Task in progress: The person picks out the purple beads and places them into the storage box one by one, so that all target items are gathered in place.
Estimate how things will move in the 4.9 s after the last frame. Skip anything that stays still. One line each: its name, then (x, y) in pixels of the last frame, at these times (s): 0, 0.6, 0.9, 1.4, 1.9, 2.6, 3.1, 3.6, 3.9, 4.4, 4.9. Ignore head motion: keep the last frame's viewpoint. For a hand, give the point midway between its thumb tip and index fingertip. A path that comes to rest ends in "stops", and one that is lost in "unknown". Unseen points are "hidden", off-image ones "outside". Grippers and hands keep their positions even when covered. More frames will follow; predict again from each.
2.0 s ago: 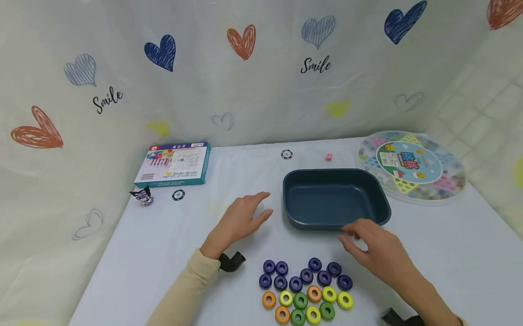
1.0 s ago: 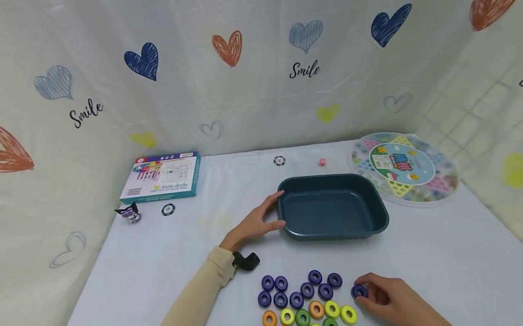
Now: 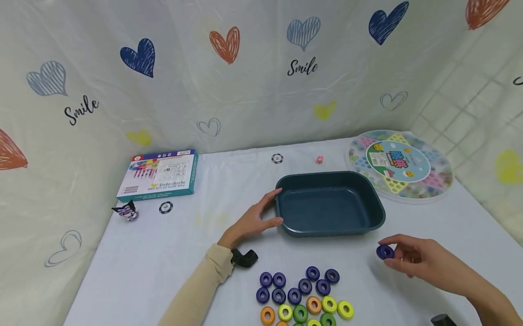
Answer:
purple ring bead: (385, 252) (346, 203) (325, 197) (301, 197) (294, 200) (289, 194) stops
purple ring bead: (332, 275) (332, 275) (332, 275) (332, 275) (332, 275) (332, 275) (332, 275) (332, 275) (332, 276) (335, 278) (354, 279)
right hand: (390, 254) (351, 207) (330, 200) (307, 199) (300, 200) (299, 195) (311, 209) (331, 261) (338, 280) (341, 283) (362, 284)

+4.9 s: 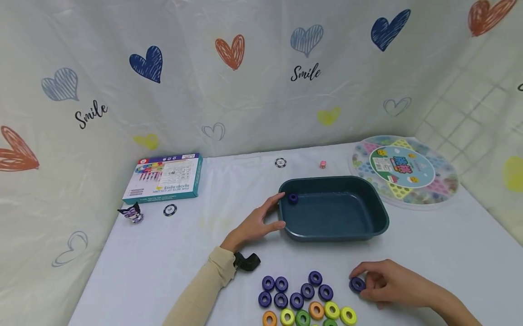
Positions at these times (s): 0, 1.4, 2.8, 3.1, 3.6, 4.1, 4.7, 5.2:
purple ring bead: (357, 284) (306, 200) (291, 206) stops
purple ring bead: (315, 278) (315, 278) (315, 278) (315, 278) (313, 276) (330, 275) (342, 273) (330, 232)
right hand: (365, 290) (312, 203) (311, 205) (315, 240) (316, 279) (336, 281) (350, 277) (337, 236)

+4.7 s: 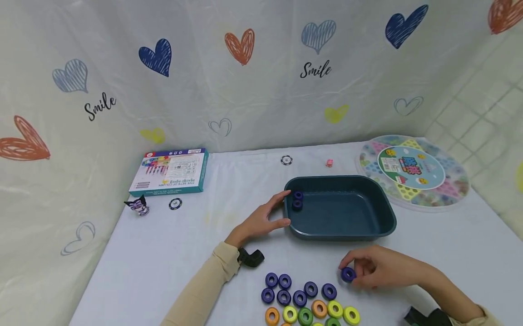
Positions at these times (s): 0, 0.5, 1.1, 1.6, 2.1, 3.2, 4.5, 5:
purple ring bead: (348, 273) (337, 231) (311, 205) (307, 214) (298, 213) stops
purple ring bead: (328, 292) (328, 292) (328, 292) (328, 292) (328, 292) (328, 292) (343, 279) (345, 273)
right hand: (356, 278) (344, 236) (316, 209) (317, 215) (310, 212) (321, 264) (347, 286) (352, 279)

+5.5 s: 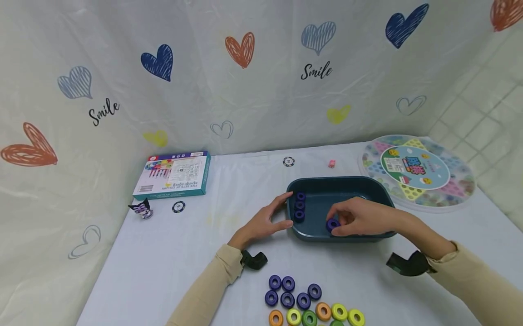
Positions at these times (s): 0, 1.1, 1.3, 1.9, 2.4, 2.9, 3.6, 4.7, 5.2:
purple ring bead: (333, 225) (309, 222) (309, 227) (301, 225) stops
purple ring bead: (315, 292) (315, 292) (315, 292) (315, 292) (315, 292) (315, 292) (319, 281) (359, 287) (350, 243)
right hand: (338, 231) (315, 225) (316, 227) (311, 227) (310, 222) (315, 276) (324, 287) (368, 291) (360, 246)

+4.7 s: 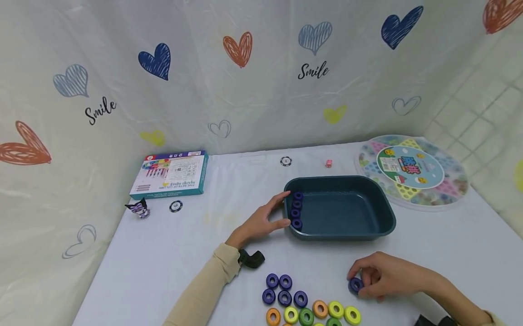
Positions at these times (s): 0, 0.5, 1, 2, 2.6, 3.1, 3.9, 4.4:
purple ring bead: (355, 285) (347, 241) (325, 197) (308, 196) stops
right hand: (364, 289) (356, 244) (332, 199) (314, 198) (314, 197) (315, 196) (305, 212) (300, 289)

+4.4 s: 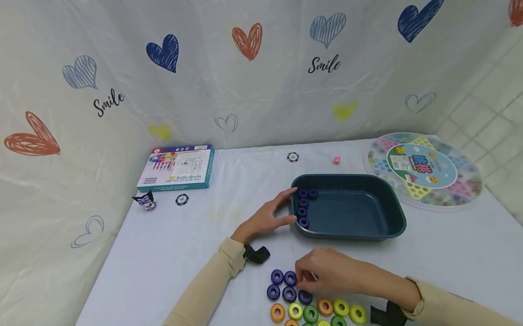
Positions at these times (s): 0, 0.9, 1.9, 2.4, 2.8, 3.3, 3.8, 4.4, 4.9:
purple ring bead: (305, 297) (315, 280) (339, 269) (335, 226) (335, 190) (332, 184) (326, 194) stops
right hand: (307, 287) (319, 287) (345, 273) (343, 230) (341, 193) (337, 188) (332, 196) stops

